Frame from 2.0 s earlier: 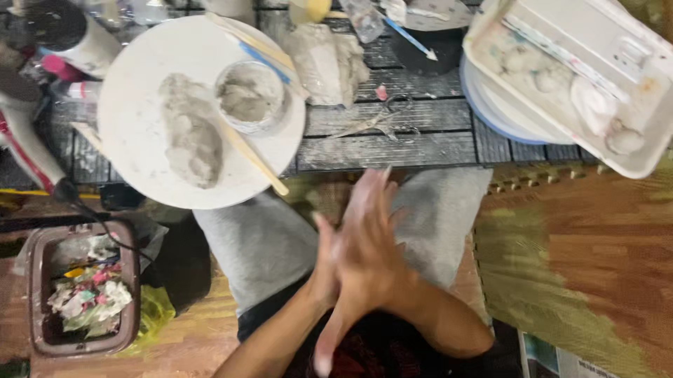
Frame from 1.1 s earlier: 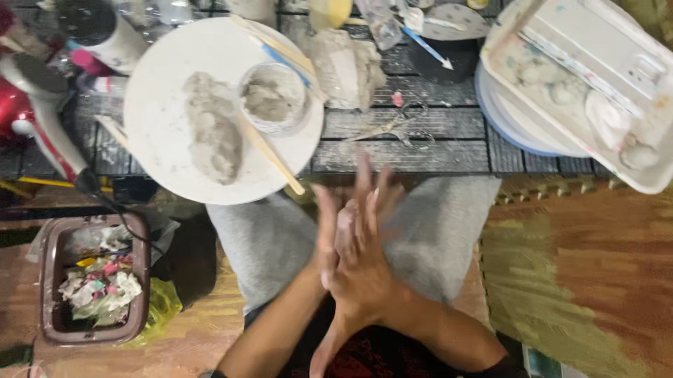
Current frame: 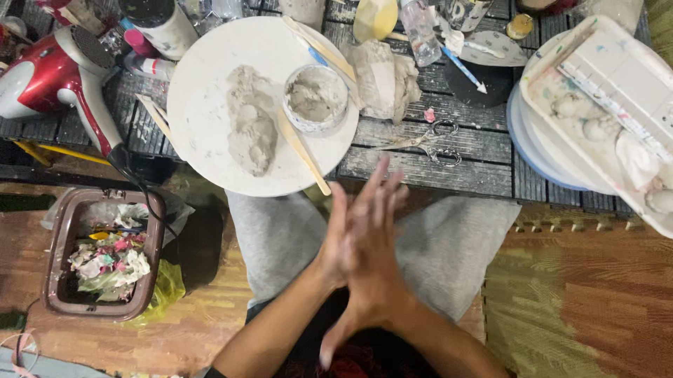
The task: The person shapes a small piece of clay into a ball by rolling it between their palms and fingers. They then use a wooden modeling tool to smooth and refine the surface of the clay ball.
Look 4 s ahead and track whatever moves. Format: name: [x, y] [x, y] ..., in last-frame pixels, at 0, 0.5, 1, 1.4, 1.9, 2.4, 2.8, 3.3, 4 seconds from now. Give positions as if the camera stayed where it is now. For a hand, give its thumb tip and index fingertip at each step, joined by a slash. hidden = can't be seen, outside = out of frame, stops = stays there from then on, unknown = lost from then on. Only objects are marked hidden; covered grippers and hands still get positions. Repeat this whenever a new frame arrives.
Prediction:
small gray clay ball: hidden hidden hidden hidden hidden hidden [303, 242] [303, 250] [299, 257]
left hand: [337, 201]/[388, 171] [302, 211]/[367, 193] [321, 213]/[364, 190] [302, 209]/[361, 195] [283, 209]/[353, 193] [224, 326]/[249, 222] [289, 215]/[330, 199] [289, 242]/[314, 235] [282, 257]/[304, 237]
right hand: [333, 327]/[369, 209] [302, 332]/[344, 219] [295, 342]/[336, 232] [282, 342]/[317, 227] [251, 337]/[284, 220] [278, 326]/[290, 210] [284, 278]/[298, 225] [285, 276]/[298, 235] [289, 282]/[296, 247]

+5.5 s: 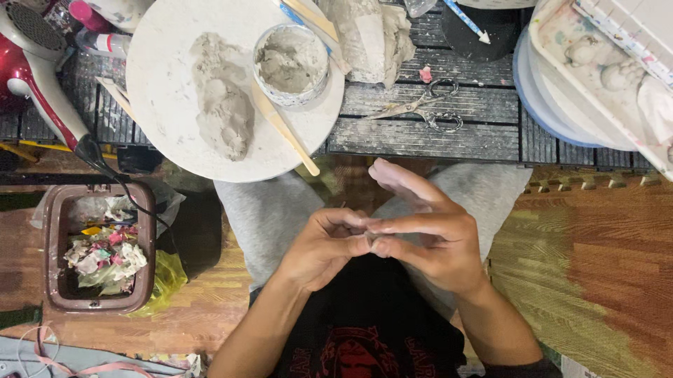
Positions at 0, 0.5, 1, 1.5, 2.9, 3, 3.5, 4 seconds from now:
small gray clay ball: [373, 237] [368, 232] hidden hidden hidden hidden hidden [385, 213]
left hand: [368, 241]/[371, 226] [356, 222]/[372, 216] [299, 182]/[341, 144] [375, 196]/[369, 142] [319, 162]/[378, 127] [325, 159]/[389, 130] [337, 147]/[423, 127] [388, 179]/[406, 155]
right hand: [379, 245]/[377, 224] [354, 247]/[355, 215] [335, 328]/[312, 226] [381, 315]/[408, 191] [365, 297]/[405, 165] [358, 304]/[397, 176] [339, 282]/[380, 186] [360, 277]/[394, 134]

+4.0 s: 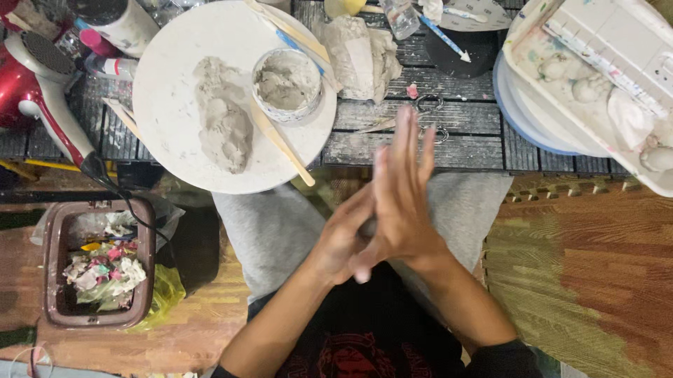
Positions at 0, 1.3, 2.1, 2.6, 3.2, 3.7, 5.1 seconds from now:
small gray clay ball: [368, 227] [371, 268] [359, 272] [351, 262] [349, 269] [346, 277] [358, 270]
left hand: [371, 194]/[391, 171] [370, 286]/[372, 248] [363, 294]/[354, 252] [334, 255]/[358, 243] [326, 261]/[366, 248] [338, 275]/[355, 258] [348, 285]/[364, 252]
right hand: [344, 289]/[370, 153] [361, 274]/[373, 258] [355, 285]/[365, 254] [344, 281]/[351, 251] [336, 287]/[346, 254] [332, 299]/[343, 259] [345, 299]/[349, 256]

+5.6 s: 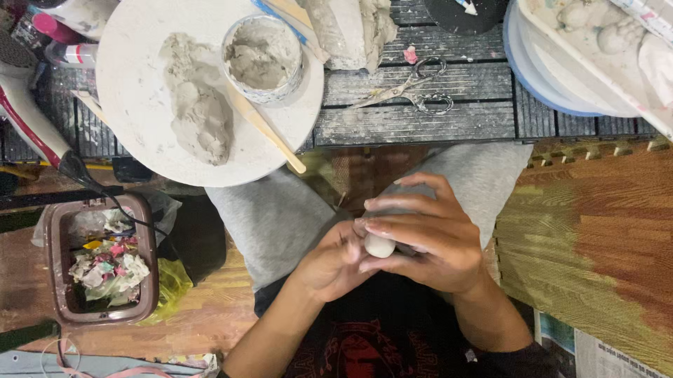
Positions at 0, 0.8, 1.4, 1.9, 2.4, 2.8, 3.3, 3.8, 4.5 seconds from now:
small gray clay ball: [379, 245] [382, 238] [382, 231] [378, 225] [379, 239] [378, 255] [372, 251] [371, 235] [368, 240]
left hand: [351, 240]/[379, 246] [371, 245]/[384, 221] [387, 259]/[389, 214] [394, 244]/[380, 206] [381, 250]/[393, 232] [363, 257]/[385, 243] [357, 250]/[382, 237] [345, 231]/[375, 232] [351, 233]/[386, 228]
right hand: [360, 268]/[369, 226] [371, 255]/[374, 224] [371, 241]/[374, 222] [367, 237]/[372, 210] [370, 246]/[372, 221] [364, 275]/[364, 238] [367, 281]/[365, 239] [353, 254]/[361, 219] [353, 257]/[368, 220]

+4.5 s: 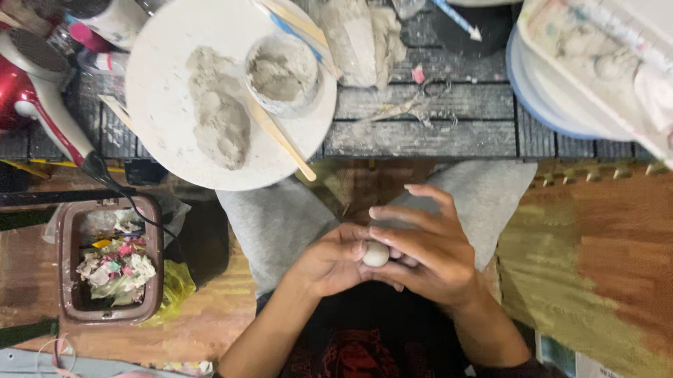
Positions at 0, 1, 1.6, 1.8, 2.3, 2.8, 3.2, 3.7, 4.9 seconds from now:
small gray clay ball: [375, 253] [365, 242] [365, 249] [367, 246] [372, 240] [366, 243] [373, 269] [384, 297] [388, 291]
left hand: [358, 246]/[392, 242] [360, 261]/[367, 218] [368, 266]/[370, 240] [367, 261]/[365, 226] [365, 276]/[363, 217] [362, 265]/[357, 215] [365, 288]/[363, 255] [375, 316]/[373, 276] [370, 312]/[377, 288]
right hand: [360, 270]/[376, 233] [361, 260]/[361, 230] [361, 255]/[359, 237] [358, 247]/[357, 237] [361, 250]/[364, 223] [386, 265]/[374, 216] [389, 286]/[379, 248] [401, 328]/[391, 287] [406, 323]/[397, 279]

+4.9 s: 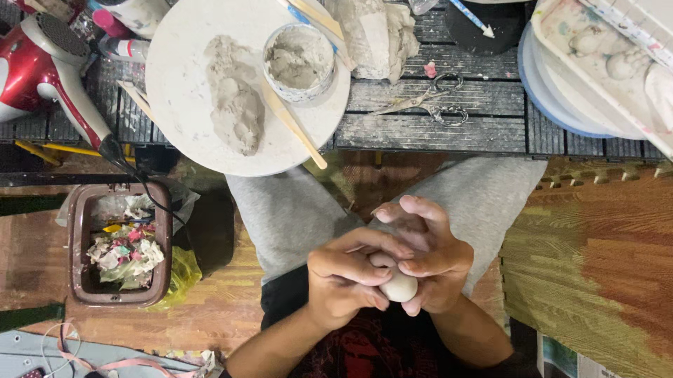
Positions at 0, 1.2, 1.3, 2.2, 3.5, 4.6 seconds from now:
small gray clay ball: [399, 285] [392, 258] [392, 261] [386, 286] [382, 276] [377, 282]
left hand: [380, 304]/[388, 281] [368, 258]/[382, 228] [384, 277]/[388, 242] [356, 295]/[363, 283] [353, 318]/[368, 277] [346, 305]/[361, 276]
right hand: [415, 317]/[408, 273] [391, 284]/[399, 252] [394, 282]/[401, 252] [393, 321]/[392, 281] [387, 302]/[394, 283] [382, 295]/[394, 288]

